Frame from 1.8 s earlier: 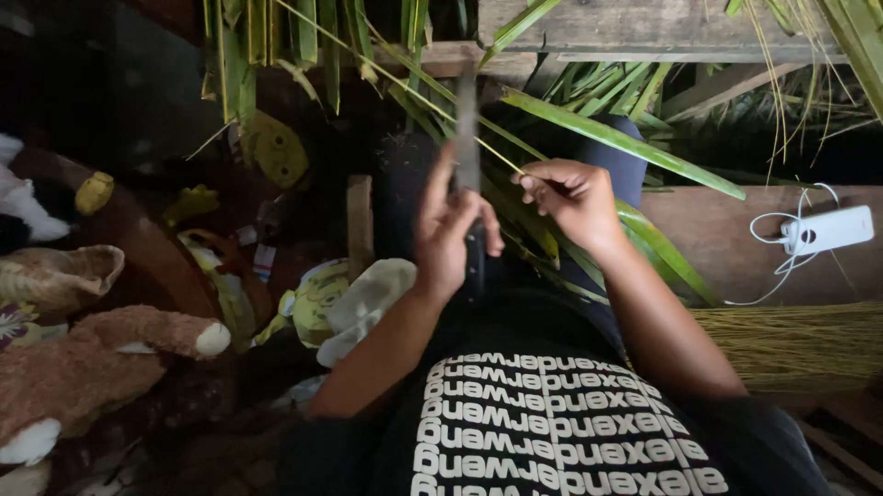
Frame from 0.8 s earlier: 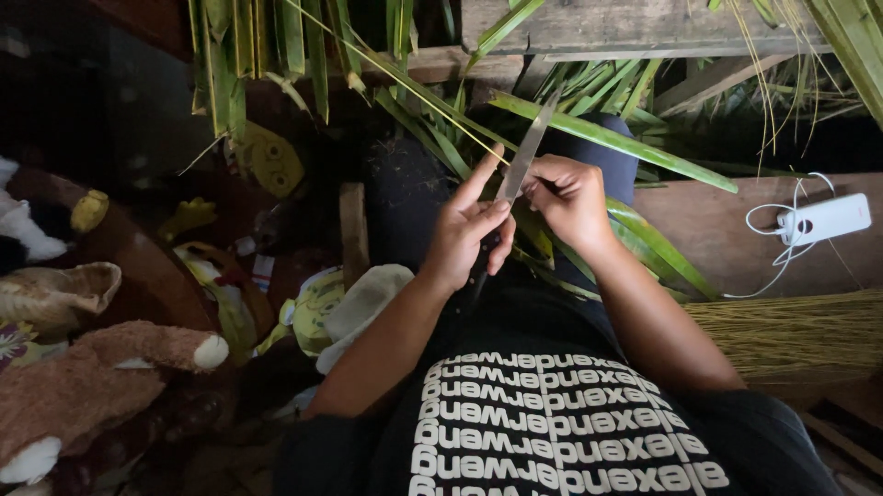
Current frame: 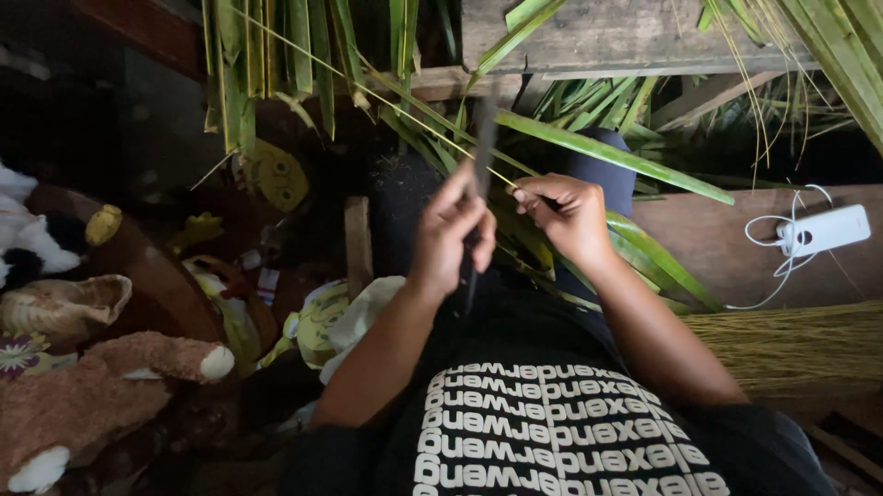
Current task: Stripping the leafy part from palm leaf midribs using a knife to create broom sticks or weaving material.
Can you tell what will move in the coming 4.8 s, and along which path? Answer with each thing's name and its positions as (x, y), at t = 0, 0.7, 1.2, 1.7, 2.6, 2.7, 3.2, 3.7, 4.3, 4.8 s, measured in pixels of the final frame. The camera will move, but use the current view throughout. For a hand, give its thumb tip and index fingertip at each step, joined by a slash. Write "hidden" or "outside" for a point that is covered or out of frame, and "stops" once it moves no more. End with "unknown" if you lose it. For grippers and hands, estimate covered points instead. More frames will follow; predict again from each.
black-handled knife: (480, 196) (456, 178) (480, 192) (499, 191) (472, 186) (459, 181) (480, 188) (456, 173) (489, 199) (509, 210)
palm leaf midrib: (414, 121) (408, 119) (409, 119) (410, 119) (416, 128) (414, 130) (419, 140) (422, 141) (423, 137) (442, 131)
left hand: (477, 200)/(473, 154) (456, 188)/(446, 143) (480, 204)/(468, 152) (492, 210)/(485, 161) (472, 199)/(461, 156) (459, 193)/(446, 150) (483, 199)/(481, 161) (457, 186)/(452, 151) (490, 208)/(479, 167) (505, 227)/(496, 183)
right hand: (520, 195)/(515, 194) (513, 204)/(508, 198) (517, 194)/(508, 197) (517, 193)/(512, 186) (498, 223)/(499, 186) (504, 225)/(504, 190) (514, 204)/(510, 198) (524, 205)/(519, 199) (527, 203)/(522, 197) (522, 204)/(518, 187)

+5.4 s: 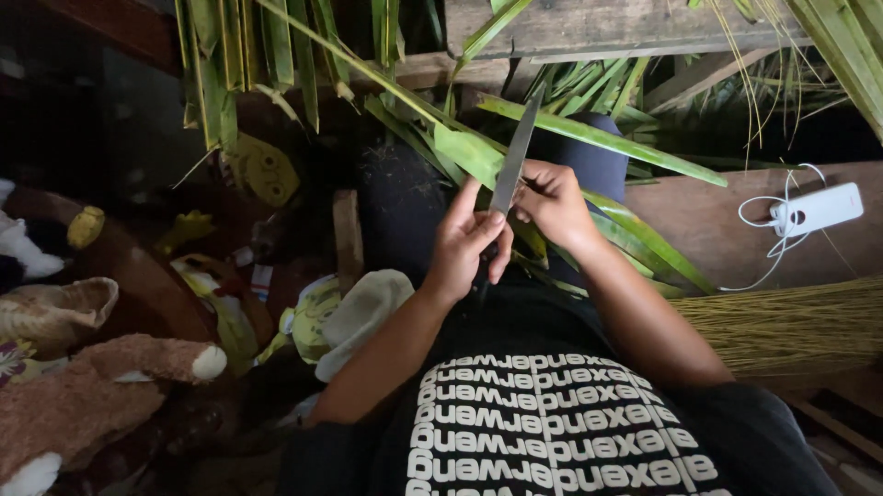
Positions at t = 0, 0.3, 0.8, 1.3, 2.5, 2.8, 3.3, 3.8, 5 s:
black-handled knife: (502, 201) (498, 199) (478, 199) (482, 190) (506, 202) (504, 206) (494, 202) (490, 185) (494, 195)
palm leaf midrib: (435, 120) (434, 115) (432, 121) (437, 116) (461, 128) (459, 137) (443, 142) (436, 138) (441, 128)
left hand: (500, 216)/(483, 159) (489, 217)/(487, 163) (458, 219)/(471, 173) (478, 209)/(475, 163) (501, 215)/(495, 157) (499, 219)/(494, 162) (495, 206)/(493, 163) (488, 196)/(487, 169) (489, 200)/(493, 165)
right hand: (511, 188)/(500, 187) (515, 188)/(504, 187) (499, 181)/(497, 199) (506, 181)/(500, 188) (534, 182)/(523, 174) (534, 186)/(515, 176) (518, 185)/(516, 190) (513, 197)/(514, 188) (533, 197)/(527, 181)

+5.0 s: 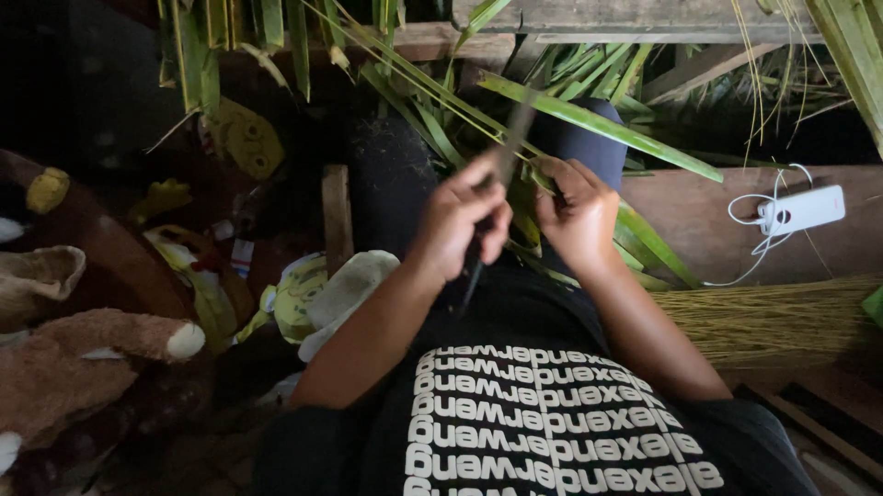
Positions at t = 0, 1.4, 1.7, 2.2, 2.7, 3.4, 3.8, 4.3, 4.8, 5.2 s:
black-handled knife: (499, 182) (525, 190) (491, 168) (478, 153) (506, 165) (507, 157) (480, 137) (481, 147) (463, 153) (487, 169)
palm leaf midrib: (448, 106) (462, 116) (461, 107) (457, 111) (445, 87) (454, 98) (447, 100) (441, 107) (434, 105) (448, 116)
left hand: (495, 187)/(500, 151) (523, 201)/(520, 153) (488, 173)/(487, 131) (478, 162)/(466, 119) (507, 181)/(495, 127) (506, 175)/(496, 122) (480, 157)/(466, 107) (481, 163)/(469, 115) (464, 165)/(453, 115) (485, 187)/(482, 143)
right hand: (540, 187)/(536, 170) (549, 189)/(547, 169) (557, 192)/(555, 171) (531, 202)/(534, 175) (522, 159)/(511, 157) (530, 164)/(524, 154) (530, 184)/(529, 169) (525, 188)/(519, 182) (530, 194)/(521, 190) (522, 196)/(516, 194)

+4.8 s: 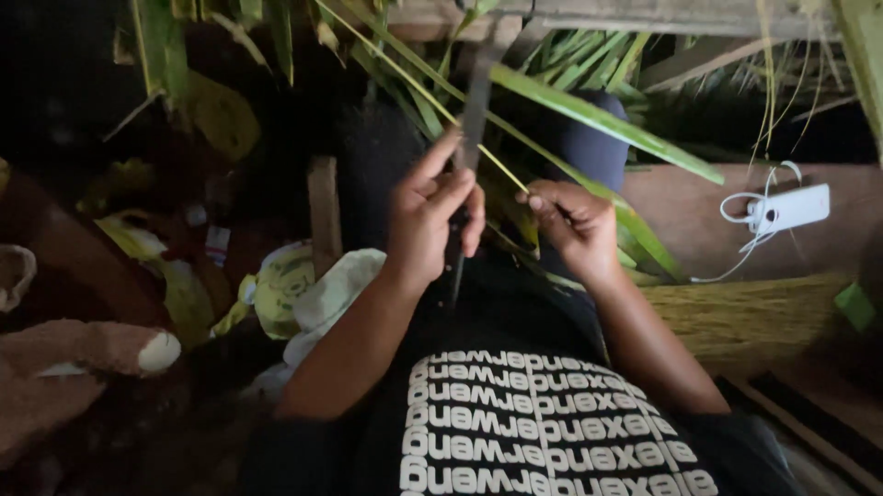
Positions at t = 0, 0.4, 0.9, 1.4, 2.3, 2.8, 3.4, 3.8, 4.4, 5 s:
black-handled knife: (466, 160) (489, 177) (459, 155) (506, 181) (494, 179) (498, 180) (488, 172) (464, 158) (505, 189) (473, 149)
palm leaf midrib: (435, 105) (449, 118) (684, 114) (679, 168) (598, 239) (620, 269) (626, 277) (626, 275) (614, 270) (603, 260)
left hand: (467, 173)/(457, 118) (487, 195)/(485, 148) (461, 179)/(441, 126) (502, 206)/(492, 139) (492, 193)/(483, 131) (493, 196)/(441, 111) (486, 186)/(443, 101) (460, 171)/(451, 113) (498, 204)/(479, 128) (470, 168)/(458, 109)
right hand: (532, 203)/(524, 198) (525, 205)/(518, 202) (649, 137)/(630, 140) (628, 164)/(622, 159) (506, 175)/(499, 166) (520, 182)/(503, 173) (516, 188)/(504, 179) (517, 193)/(508, 183) (524, 188)/(514, 188) (518, 190)/(509, 180)

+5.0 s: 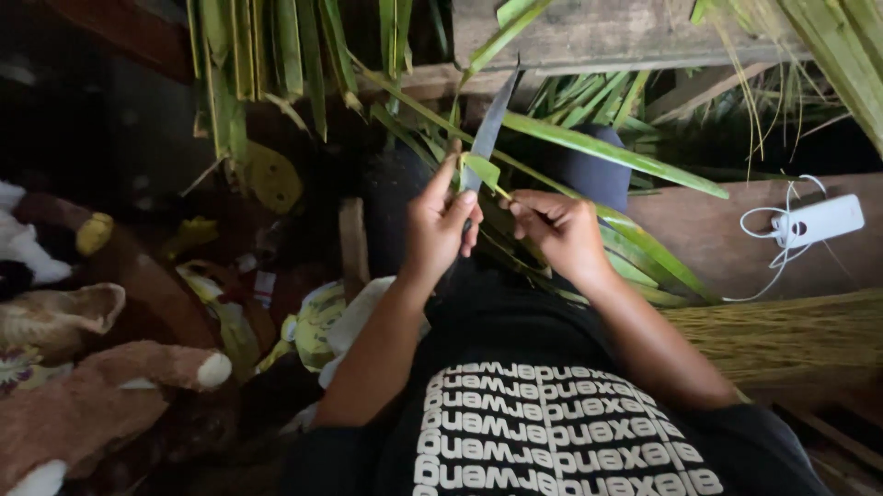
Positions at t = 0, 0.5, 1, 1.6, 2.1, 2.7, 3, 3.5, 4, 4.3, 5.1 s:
black-handled knife: (472, 179) (488, 185) (497, 209) (479, 177) (487, 193) (514, 205) (514, 202) (483, 189) (460, 180) (447, 176) (488, 194)
palm leaf midrib: (600, 269) (613, 281) (660, 252) (673, 281) (634, 281) (592, 243) (606, 252) (639, 268) (634, 265) (636, 265) (555, 220)
left hand: (471, 195)/(456, 146) (484, 207)/(475, 164) (483, 220)/(492, 196) (473, 209)/(468, 153) (488, 205)/(462, 155) (509, 221)/(506, 173) (508, 219)/(505, 171) (478, 200)/(478, 163) (460, 191)/(454, 157) (448, 183)/(450, 160) (485, 207)/(475, 160)
right hand: (515, 211)/(506, 203) (512, 210)/(503, 204) (542, 212)/(520, 197) (548, 201)/(536, 187) (541, 190)/(532, 178) (531, 213)/(523, 204) stops

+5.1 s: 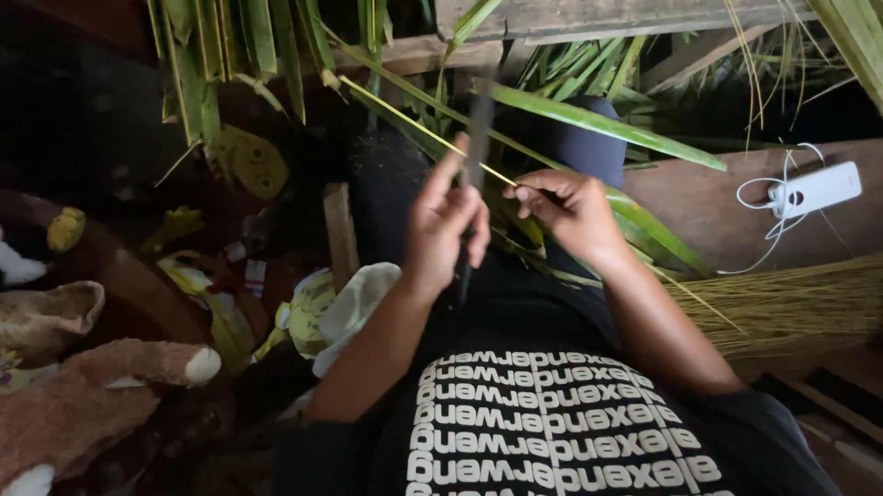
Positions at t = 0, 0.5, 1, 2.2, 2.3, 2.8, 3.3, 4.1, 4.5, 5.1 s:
black-handled knife: (473, 176) (501, 194) (495, 190) (490, 182) (497, 188) (485, 186) (435, 161) (465, 170) (498, 190) (527, 199)
palm leaf midrib: (545, 201) (547, 212) (559, 218) (571, 231) (569, 234) (583, 245) (609, 252) (644, 271) (671, 278) (772, 291)
left hand: (470, 190)/(459, 140) (499, 213)/(493, 162) (492, 206)/(488, 161) (488, 200)/(486, 157) (494, 203)/(488, 154) (484, 201)/(479, 163) (433, 169)/(426, 135) (463, 189)/(449, 145) (499, 204)/(479, 148) (525, 208)/(514, 168)
right hand: (519, 196)/(511, 193) (513, 195)/(505, 202) (510, 198)/(504, 200) (502, 187)/(493, 181) (508, 188)/(498, 187) (506, 192)/(495, 186) (515, 201)/(506, 199) (513, 198)/(505, 188) (533, 200)/(524, 192) (590, 241)/(581, 239)

